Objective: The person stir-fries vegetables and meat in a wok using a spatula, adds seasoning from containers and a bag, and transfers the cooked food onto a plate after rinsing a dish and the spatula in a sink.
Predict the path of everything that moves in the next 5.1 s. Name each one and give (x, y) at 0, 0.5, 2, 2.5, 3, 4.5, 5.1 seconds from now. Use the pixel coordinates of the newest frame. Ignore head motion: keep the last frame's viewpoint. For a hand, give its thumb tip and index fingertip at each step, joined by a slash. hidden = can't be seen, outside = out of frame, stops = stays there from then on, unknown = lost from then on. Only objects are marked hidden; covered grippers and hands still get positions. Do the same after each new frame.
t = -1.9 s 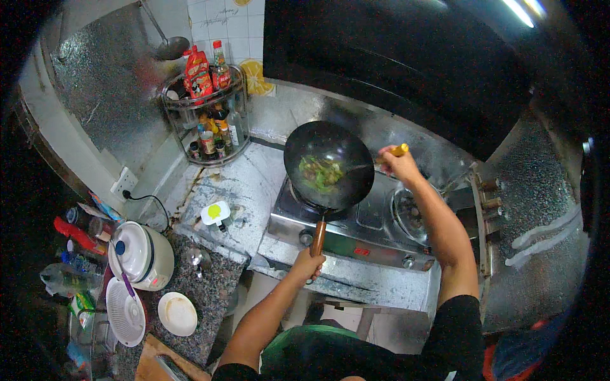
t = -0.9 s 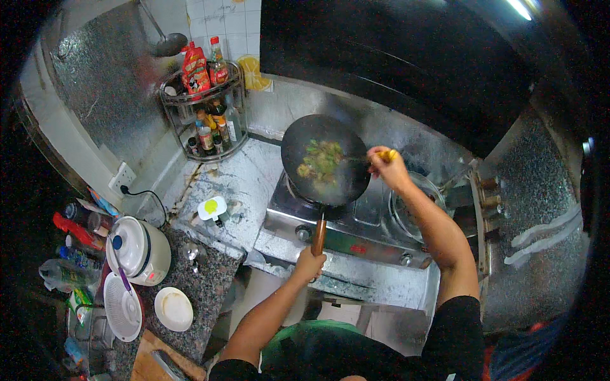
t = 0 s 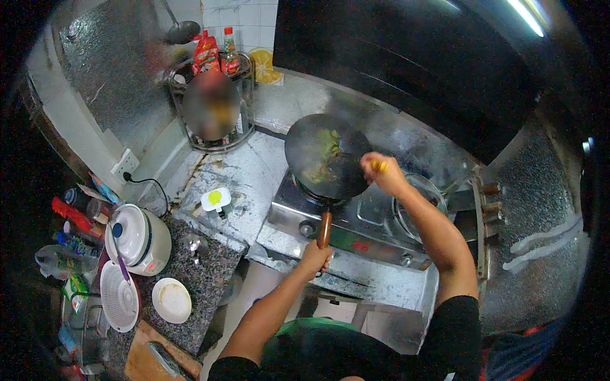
metal spatula with yellow handle: (356, 159) (361, 158) (347, 161) (377, 155) (344, 160) (340, 193) (411, 216)
left hand: (331, 250)/(327, 251) (332, 251)/(327, 250) (331, 251)/(326, 250) (332, 250)/(326, 249) (334, 250)/(328, 249) (338, 241)/(333, 241) (325, 234)/(316, 241)
right hand: (365, 166)/(365, 163) (386, 147)/(381, 151) (362, 169)/(365, 163) (395, 134)/(390, 143) (360, 180)/(356, 174) (361, 238)/(351, 228) (420, 257)/(423, 252)

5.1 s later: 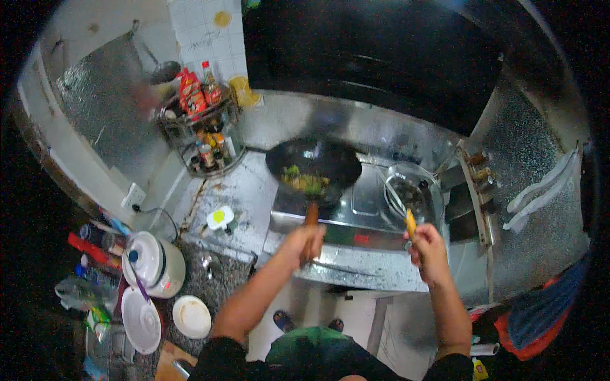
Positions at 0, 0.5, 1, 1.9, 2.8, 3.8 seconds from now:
black wok with wooden handle: (314, 169) (316, 163) (313, 154) (314, 161) (306, 171) (306, 171)
metal spatula with yellow handle: (397, 198) (445, 178) (437, 189) (334, 178) (341, 201) hidden
left hand: (323, 228)/(316, 235) (329, 217)/(322, 226) (326, 207)/(320, 217) (322, 232)/(317, 234) (259, 291)/(253, 290) outside
right hand: (414, 234)/(417, 230) (452, 230)/(456, 225) (447, 234)/(451, 229) (372, 191)/(372, 185) (363, 215)/(360, 200) outside

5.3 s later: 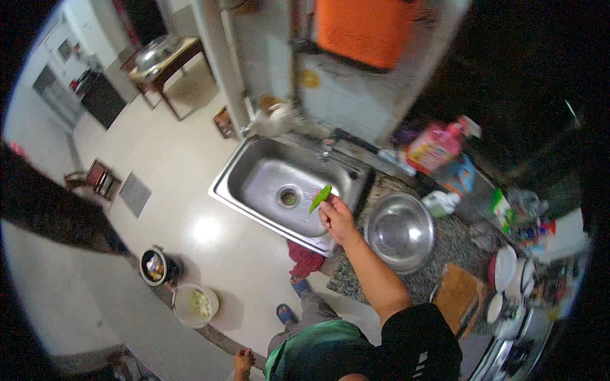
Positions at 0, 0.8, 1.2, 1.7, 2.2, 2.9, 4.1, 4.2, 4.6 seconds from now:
green pepper piece: (320, 198) (452, 317) (479, 257) (493, 211) (493, 213) hidden hidden hidden hidden
left hand: (249, 351)/(249, 353) (285, 326)/(284, 325) (310, 347)/(310, 347) (312, 355)/(311, 355) (305, 323)/(303, 321) (396, 353)/(393, 351) (462, 356)/(459, 355) (461, 358)/(458, 358) (454, 365)/(452, 364)
right hand: (324, 205)/(320, 197) (432, 306)/(430, 306) (455, 255)/(455, 255) (467, 218)/(472, 217) (431, 335)/(431, 336) outside unknown

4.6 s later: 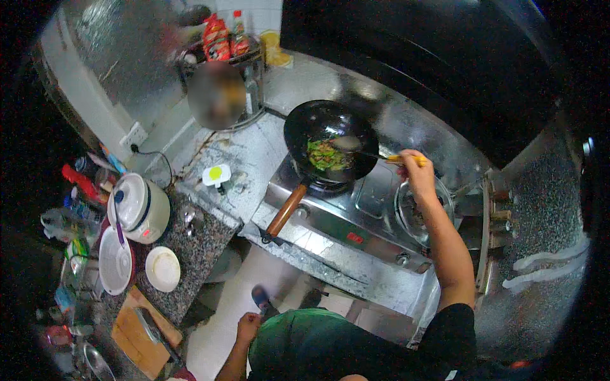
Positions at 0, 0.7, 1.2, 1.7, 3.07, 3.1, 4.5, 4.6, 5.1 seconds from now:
metal spatula with yellow handle: (376, 156) (382, 182) (371, 162) (355, 162) (378, 179) (378, 179) (384, 179) (383, 177) (384, 172)
left hand: (261, 316)/(259, 317) (320, 217)/(315, 216) (310, 222)/(307, 220) (270, 292)/(265, 291) (230, 323)/(227, 323) (230, 322)/(227, 323) (228, 325)/(229, 326) (221, 323)/(226, 325) (232, 326)/(230, 324)
right hand: (403, 154)/(399, 155) (430, 190)/(424, 189) (416, 174)/(410, 174) (384, 165)/(380, 165) (403, 204)/(401, 202) (404, 204)/(402, 201) (413, 196)/(411, 194) (411, 196)/(409, 194) (408, 189)/(406, 187)

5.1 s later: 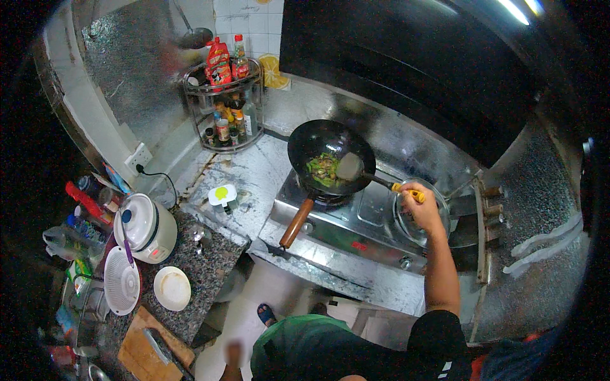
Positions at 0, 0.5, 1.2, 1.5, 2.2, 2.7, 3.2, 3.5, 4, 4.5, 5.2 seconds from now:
metal spatula with yellow handle: (380, 180) (352, 171) (373, 182) (389, 179) (395, 174) (395, 174) (391, 172) (394, 177) (385, 173) (384, 171) (392, 165)
left hand: (241, 345)/(239, 343) (238, 346)/(239, 344) (242, 343)/(241, 344) (242, 338)/(242, 340) (292, 275)/(288, 275) (308, 247)/(302, 246) (311, 231)/(304, 229) (317, 231)/(314, 227) (314, 234)/(313, 228) (311, 270)/(306, 269) (275, 272)/(277, 275)
right hand: (403, 194)/(401, 192) (375, 181)/(372, 180) (405, 187)/(401, 187) (421, 185)/(416, 185) (424, 171)/(420, 173) (424, 166)/(420, 169) (417, 158)/(414, 161) (424, 160)/(424, 163) (415, 151)/(415, 154) (410, 149)/(410, 152) (417, 150)/(416, 155)

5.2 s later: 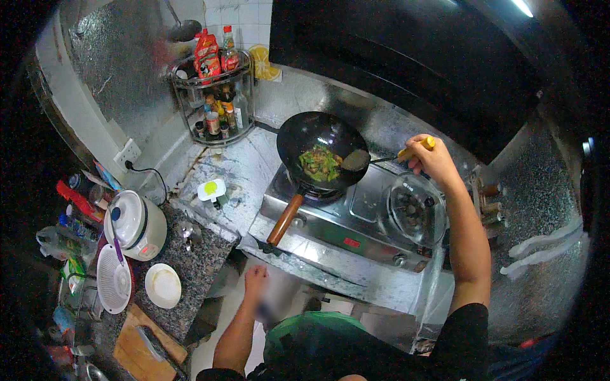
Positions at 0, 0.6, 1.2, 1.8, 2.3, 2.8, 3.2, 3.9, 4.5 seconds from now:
metal spatula with yellow handle: (385, 159) (416, 189) (448, 240) (469, 244) (462, 232) (451, 232) (416, 191) (336, 144) (349, 176)
left hand: (267, 269)/(268, 271) (296, 226)/(300, 226) (302, 234)/(294, 237) (307, 235)/(300, 241) (313, 227)/(305, 232) (305, 239)/(301, 240) (306, 232)/(302, 231) (278, 250)/(272, 240) (246, 320)/(241, 319)
right hand: (411, 144)/(410, 149) (458, 217)/(451, 213) (473, 297)/(469, 290) (484, 297)/(481, 288) (481, 283)/(477, 275) (474, 281)/(471, 273) (453, 214)/(449, 213) (361, 168)/(352, 161) (382, 213)/(374, 207)

